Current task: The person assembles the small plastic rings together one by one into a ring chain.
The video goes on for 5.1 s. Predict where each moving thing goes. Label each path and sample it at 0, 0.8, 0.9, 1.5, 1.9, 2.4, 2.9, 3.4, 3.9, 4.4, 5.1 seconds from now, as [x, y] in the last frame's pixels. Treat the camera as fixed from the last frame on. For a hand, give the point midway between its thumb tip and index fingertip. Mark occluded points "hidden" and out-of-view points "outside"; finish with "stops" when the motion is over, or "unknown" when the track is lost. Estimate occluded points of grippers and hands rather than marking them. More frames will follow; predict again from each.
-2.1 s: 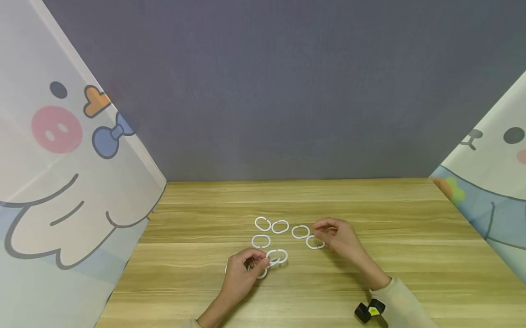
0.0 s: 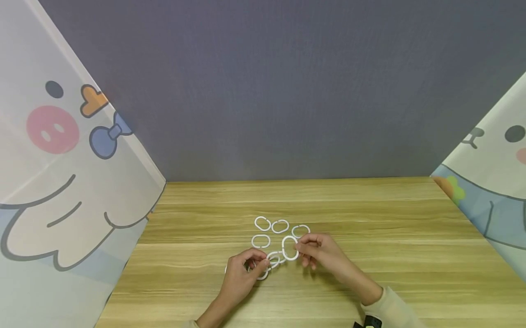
white plastic ring: [290, 248] [286, 254] [286, 254] [288, 256] [289, 253] [293, 250] [294, 245] [284, 254] [279, 258] stops
right hand: [297, 254] [292, 262] [292, 263] [293, 263] [293, 260] [297, 252] [300, 247] [291, 260] [287, 266] [294, 250] [308, 235]

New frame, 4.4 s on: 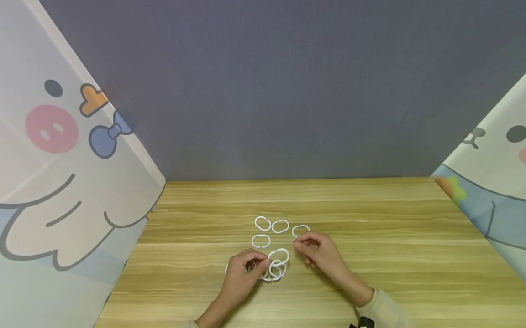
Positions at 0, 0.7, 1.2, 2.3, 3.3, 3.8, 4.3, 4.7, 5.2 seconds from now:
white plastic ring: [301, 231] [301, 231] [301, 232] [306, 242] [303, 237] [292, 247] [288, 255] stops
right hand: [295, 250] [308, 235] [307, 233] [312, 240] [306, 234] [294, 243] [289, 249] stops

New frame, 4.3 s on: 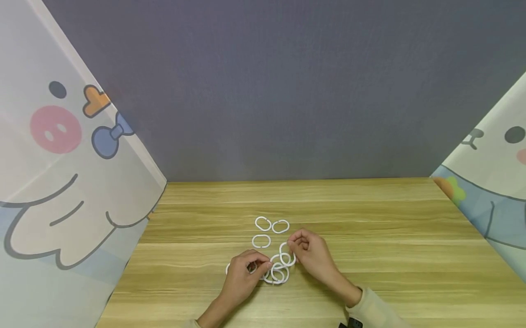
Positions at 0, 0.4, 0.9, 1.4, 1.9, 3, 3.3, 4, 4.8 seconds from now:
white plastic ring chain: [275, 273] [276, 273] [277, 273] [276, 268] [274, 263] [276, 261] [272, 262] [274, 260] [309, 257]
white plastic ring: [280, 261] [281, 263] [282, 264] [280, 258] [288, 249] [303, 260] [301, 261] [307, 256] [342, 251]
white plastic ring: [288, 254] [288, 256] [287, 257] [292, 244] [304, 243] [311, 253] [307, 255] [322, 250] [358, 248]
left hand: [272, 270] [272, 271] [272, 270] [271, 266] [265, 263] [274, 263] [289, 263] [257, 258] [258, 264]
right hand: [289, 249] [289, 251] [288, 253] [296, 242] [312, 245] [319, 256] [317, 261] [333, 256] [370, 252]

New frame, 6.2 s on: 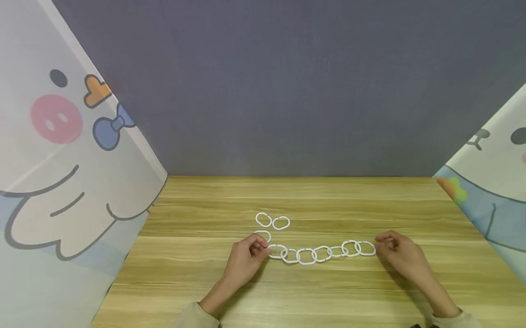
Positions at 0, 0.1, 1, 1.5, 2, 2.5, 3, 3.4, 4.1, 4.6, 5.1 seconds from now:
white plastic ring chain: [321, 254] [321, 254] [301, 258] stops
white plastic ring: [261, 237] [261, 237] [261, 237] [261, 237] [261, 237] [262, 237] [261, 242] [264, 232] [276, 235] [280, 242] [277, 238]
left hand: [268, 255] [268, 255] [272, 254] [275, 255] [255, 240] [255, 239] [253, 242] [258, 232] [270, 237] [274, 241] [270, 236]
right hand: [381, 248] [376, 242] [295, 249] [292, 253] [293, 253] [291, 254] [291, 254] [291, 255] [291, 255] [292, 253] [294, 252]

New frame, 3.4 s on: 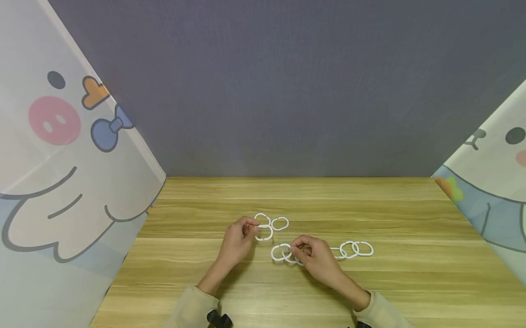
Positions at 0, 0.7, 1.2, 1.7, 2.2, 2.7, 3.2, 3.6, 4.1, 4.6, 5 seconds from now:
white plastic ring: [263, 232] [275, 236] [279, 242] [276, 238] [273, 239] [270, 239] [273, 238] [282, 242] stops
left hand: [257, 233] [269, 238] [273, 242] [269, 237] [267, 237] [265, 237] [266, 240] [275, 247] [273, 243] [260, 235] [259, 230]

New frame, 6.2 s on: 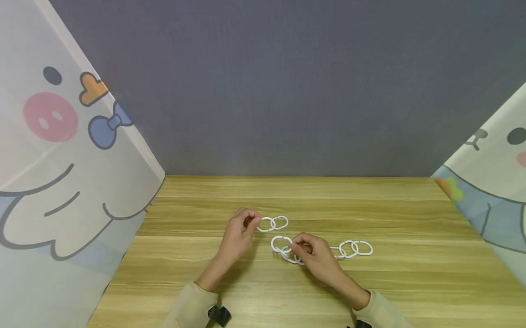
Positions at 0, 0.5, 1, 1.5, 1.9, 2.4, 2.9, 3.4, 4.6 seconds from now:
white plastic ring: [265, 224] [274, 230] [278, 234] [278, 241] [274, 238] [271, 236] [266, 237] [271, 230] [283, 242]
left hand: [260, 223] [269, 228] [272, 232] [275, 237] [272, 234] [268, 232] [264, 234] [264, 230] [270, 230]

